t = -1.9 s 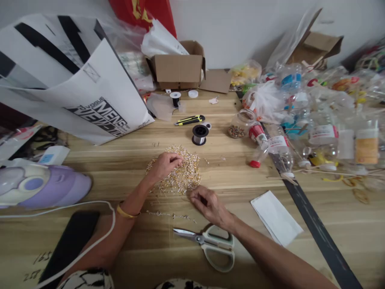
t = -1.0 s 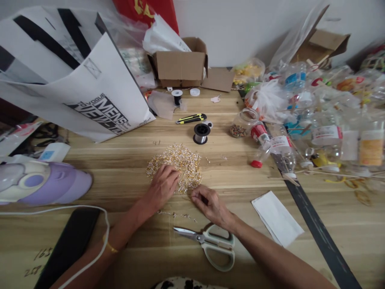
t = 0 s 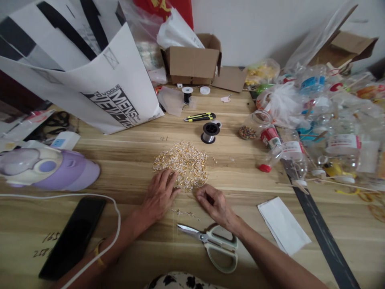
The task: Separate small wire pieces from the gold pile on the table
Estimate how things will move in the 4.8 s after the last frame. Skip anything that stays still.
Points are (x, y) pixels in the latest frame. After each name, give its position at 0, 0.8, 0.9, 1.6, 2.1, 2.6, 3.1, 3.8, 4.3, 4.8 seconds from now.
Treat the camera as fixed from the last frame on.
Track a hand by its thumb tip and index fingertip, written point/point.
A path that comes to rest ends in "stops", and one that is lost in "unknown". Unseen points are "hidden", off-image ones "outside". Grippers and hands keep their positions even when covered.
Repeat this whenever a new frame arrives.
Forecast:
left hand: (179, 188)/(180, 174) (172, 188)/(171, 178) (171, 187)/(170, 178) (178, 188)/(180, 176) (178, 183)/(179, 173) (181, 184)/(181, 174) (179, 178)/(180, 168) (166, 175)/(166, 179) (163, 172)/(166, 175) (166, 172)/(167, 175)

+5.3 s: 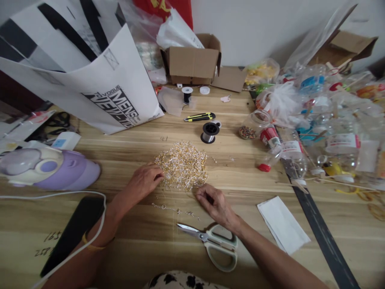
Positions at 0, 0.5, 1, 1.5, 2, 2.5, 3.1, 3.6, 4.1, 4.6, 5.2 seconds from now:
left hand: (162, 177)/(162, 180) (162, 172)/(161, 177) (195, 171)/(193, 176) (193, 170)/(192, 174) (198, 175)/(196, 179) (191, 170)/(191, 176) (187, 170)/(192, 172) (181, 166)/(180, 171) (185, 175)/(185, 179) (194, 199)/(191, 202) (191, 199)/(189, 205)

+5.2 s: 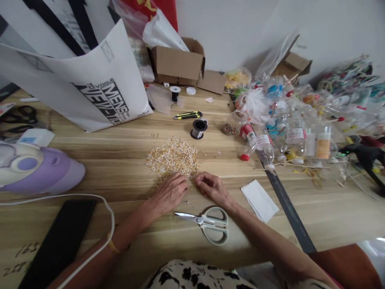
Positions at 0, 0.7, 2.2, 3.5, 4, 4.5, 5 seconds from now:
left hand: (187, 188)/(186, 194) (185, 185)/(186, 192) (183, 187)/(185, 192) (187, 186)/(190, 188) (187, 183)/(183, 190) (187, 176)/(180, 187) (192, 179)/(186, 189)
right hand: (197, 182)/(198, 185) (195, 188)/(189, 186) (194, 186)/(193, 188) (195, 186)/(193, 189) (198, 182)/(198, 187) (205, 180)/(205, 185) (201, 187)/(202, 192)

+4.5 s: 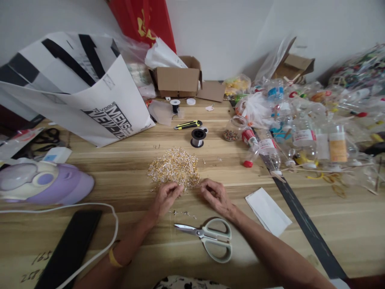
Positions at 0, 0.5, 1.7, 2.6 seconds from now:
left hand: (184, 186)/(178, 198) (187, 189)/(184, 200) (189, 196)/(187, 203) (186, 195)/(190, 196)
right hand: (202, 189)/(203, 195) (198, 197)/(199, 202) (189, 201)/(186, 196) (189, 198)/(187, 198)

